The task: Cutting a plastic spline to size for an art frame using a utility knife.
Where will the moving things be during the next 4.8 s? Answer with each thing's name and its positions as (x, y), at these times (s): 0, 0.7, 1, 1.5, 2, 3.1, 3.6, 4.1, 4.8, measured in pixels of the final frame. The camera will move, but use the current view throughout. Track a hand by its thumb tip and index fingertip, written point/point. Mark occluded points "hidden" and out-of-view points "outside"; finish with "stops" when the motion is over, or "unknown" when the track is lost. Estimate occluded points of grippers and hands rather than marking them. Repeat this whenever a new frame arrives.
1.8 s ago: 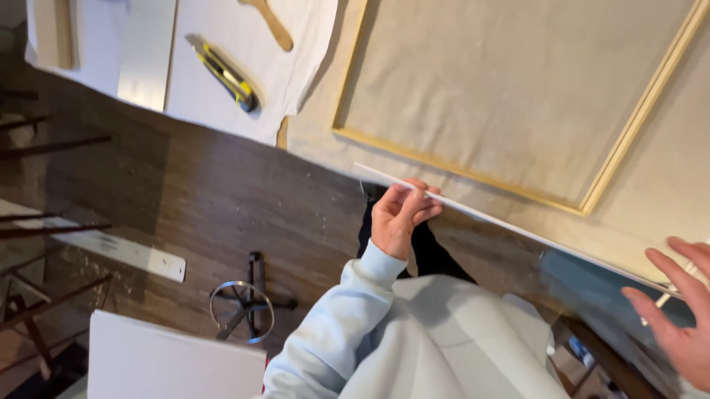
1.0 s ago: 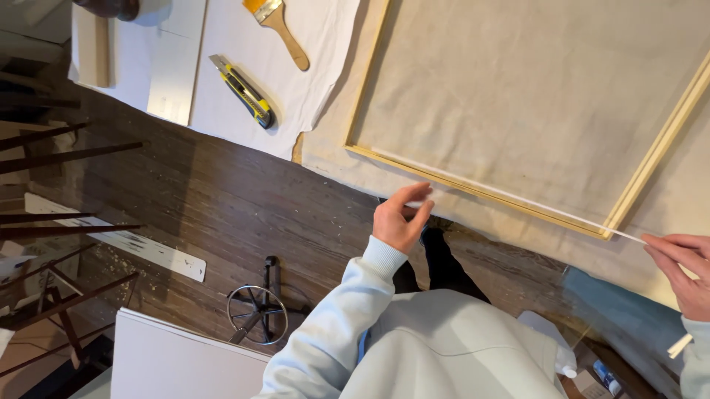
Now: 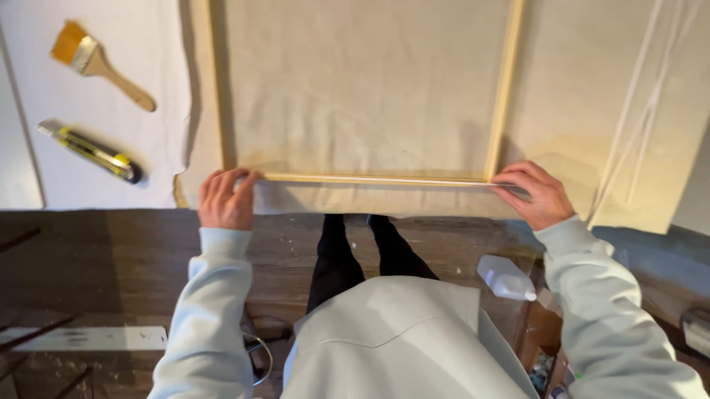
white plastic spline: (388, 182) (356, 192) (427, 212) (413, 171) (389, 144) (388, 122) stops
yellow and black utility knife: (95, 153) (95, 153) (95, 153) (244, 174) (647, 157) (551, 138) (538, 122) (536, 120) (533, 131)
left hand: (249, 180)/(257, 175) (284, 194)/(288, 191) (273, 199)/(275, 202) (282, 197)/(283, 203) (345, 162)/(343, 147) (478, 112)/(483, 110) stops
right hand: (494, 186)/(493, 179) (309, 165)/(300, 159) (190, 184)/(197, 143) (292, 204)/(291, 162) (643, 166)/(631, 158) (502, 152)/(514, 131) (493, 142)/(501, 118) (490, 144)/(498, 118) (488, 150)/(499, 124)

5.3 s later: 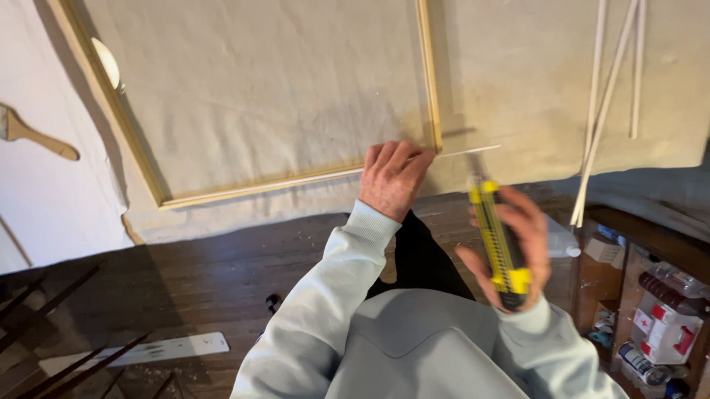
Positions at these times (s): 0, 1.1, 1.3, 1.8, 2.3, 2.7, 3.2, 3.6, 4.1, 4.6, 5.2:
white plastic spline: (333, 175) (329, 209) (327, 212) (326, 212) (325, 213) (324, 212) (325, 212) (328, 211) (327, 210) (320, 217) (325, 226)
yellow and black utility knife: (497, 239) (440, 248) (437, 246) (434, 243) (431, 243) (430, 242) (431, 243) (428, 238) (427, 235) (426, 231) (441, 227)
left hand: (430, 156)/(433, 158) (407, 201)/(414, 193) (406, 205)/(415, 193) (407, 208)/(418, 193) (407, 207)/(417, 194) (405, 204)/(416, 192) (407, 207)/(417, 194) (408, 207)/(414, 194) (400, 202)/(414, 194) (399, 204)/(412, 196) (408, 222)/(420, 199)
right hand: (458, 249)/(497, 208) (433, 263)/(438, 235) (431, 260)/(434, 232) (429, 257)/(432, 228) (427, 258)/(430, 229) (426, 256)/(429, 227) (427, 258)/(429, 229) (426, 254)/(430, 224) (426, 246)/(428, 215) (423, 245)/(430, 213) (434, 241)/(447, 216)

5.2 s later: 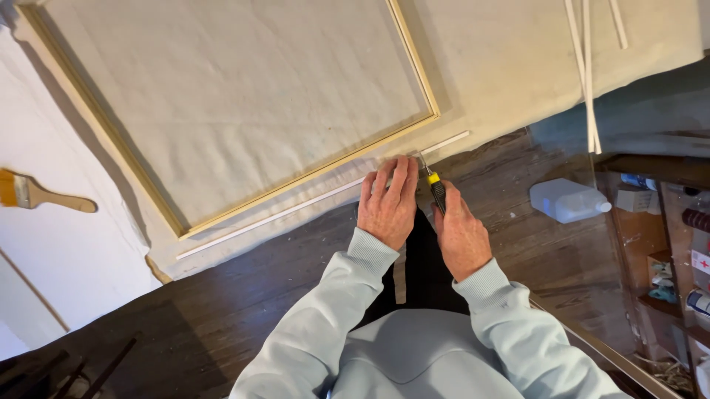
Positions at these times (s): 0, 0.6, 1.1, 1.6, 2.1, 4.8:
yellow and black utility knife: (438, 193) (443, 189) (440, 189) (437, 189) (459, 192) (289, 310)
right hand: (433, 207)/(442, 183) (438, 205)/(448, 186) (433, 203)/(443, 186) (432, 203)/(443, 188) (445, 191)/(458, 178) (293, 315)/(287, 308)

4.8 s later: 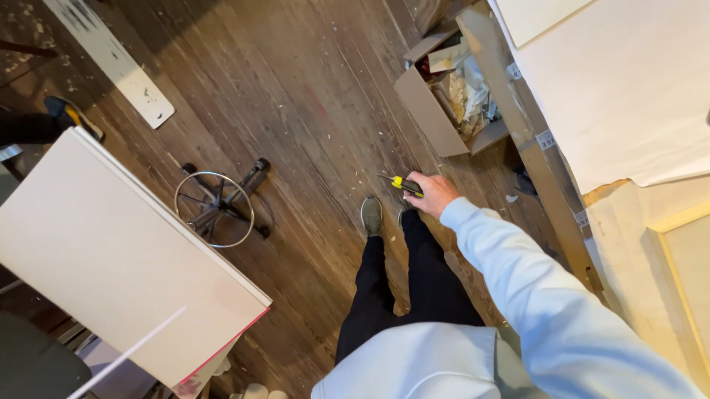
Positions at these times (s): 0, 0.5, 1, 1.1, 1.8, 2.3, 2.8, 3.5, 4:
white plastic spline: hidden hidden (133, 323) (265, 292) outside hidden hidden hidden hidden
yellow and black utility knife: (408, 186) (437, 157) (460, 205) (489, 237) outside outside outside hidden hidden
right hand: (407, 196)/(407, 181) (447, 165)/(444, 148) (445, 215)/(450, 204) (463, 249)/(469, 229) outside unknown

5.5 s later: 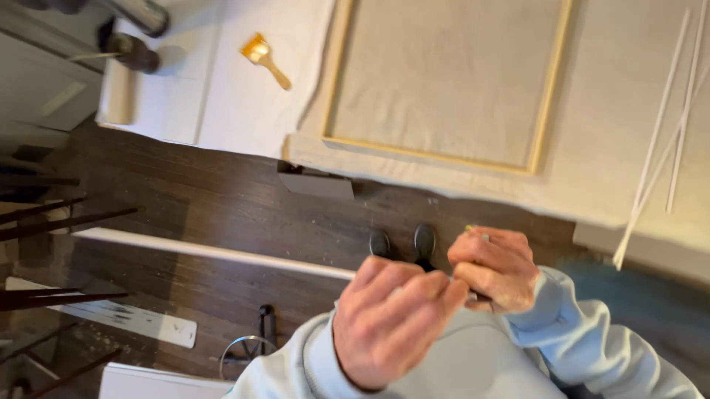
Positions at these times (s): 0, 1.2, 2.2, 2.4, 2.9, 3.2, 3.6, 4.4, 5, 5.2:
white plastic spline: (272, 262) (392, 102) (390, 112) (390, 111) (391, 111) stops
yellow and black utility knife: (475, 266) (481, 152) (476, 150) (477, 150) (476, 150) (477, 152) (476, 150) (479, 157) stops
left hand: (453, 296)/(461, 281) (466, 113)/(474, 112) (464, 122)/(474, 120) (466, 123)/(475, 121) (465, 124)/(476, 123) (464, 124)/(476, 123) (464, 124)/(475, 123) (461, 123)/(474, 122) (464, 118)/(482, 119) (464, 121)/(481, 121)
right hand: (445, 284)/(455, 274) (473, 153)/(485, 131) (469, 148)/(476, 128) (469, 150)/(477, 129) (468, 150)/(476, 129) (468, 151)/(476, 130) (468, 149)/(476, 127) (469, 157)/(483, 141) (468, 158)/(477, 143) (469, 161)/(477, 145)

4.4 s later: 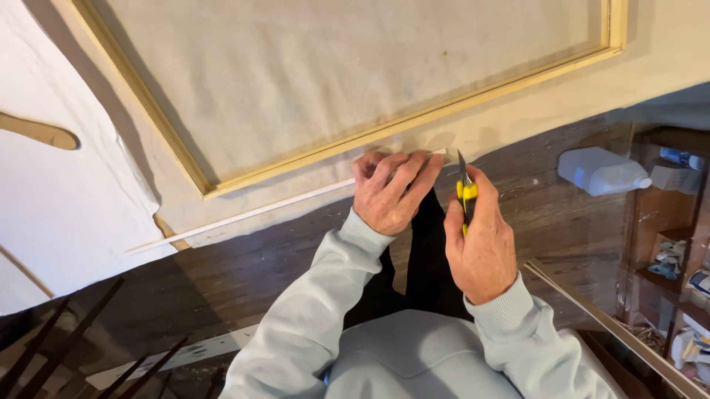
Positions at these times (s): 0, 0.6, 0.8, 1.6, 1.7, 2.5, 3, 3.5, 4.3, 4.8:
left hand: (419, 177)/(442, 157) (421, 169)/(454, 158) (423, 175)/(454, 160) (422, 186)/(444, 163) (421, 185)/(443, 163) (419, 185)/(442, 159) (419, 180)/(442, 163) (414, 174)/(446, 163) (416, 183)/(441, 161) (418, 192)/(444, 166)
right hand: (450, 204)/(465, 169) (449, 204)/(457, 170) (451, 208)/(459, 173) (445, 209)/(452, 175) (444, 208)/(452, 173) (445, 211)/(452, 178) (449, 216)/(457, 178) (446, 209)/(452, 173) (442, 204)/(454, 180) (440, 203)/(452, 183)

